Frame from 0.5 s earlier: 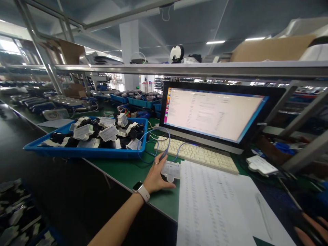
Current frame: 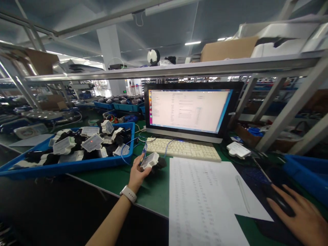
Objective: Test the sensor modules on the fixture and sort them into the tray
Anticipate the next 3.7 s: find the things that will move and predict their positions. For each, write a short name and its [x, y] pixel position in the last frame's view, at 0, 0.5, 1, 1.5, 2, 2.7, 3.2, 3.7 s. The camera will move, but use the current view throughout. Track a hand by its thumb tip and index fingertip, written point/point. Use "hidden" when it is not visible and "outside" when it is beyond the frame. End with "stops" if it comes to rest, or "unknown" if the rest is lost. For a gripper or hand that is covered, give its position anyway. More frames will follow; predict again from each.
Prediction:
black and white sensor module with clear lid: [151, 162] [158, 169] [153, 164] [159, 171] [159, 174] [158, 174] [158, 175] [159, 172]
blue test cable with connector: [144, 141] [152, 140] [147, 144] stops
left hand: [150, 167]/[145, 154] [156, 176]/[151, 155] [148, 167]/[147, 157] [154, 175]/[156, 160] [155, 175]/[157, 162] [154, 176]/[157, 163] [154, 176]/[157, 163] [157, 174]/[157, 159]

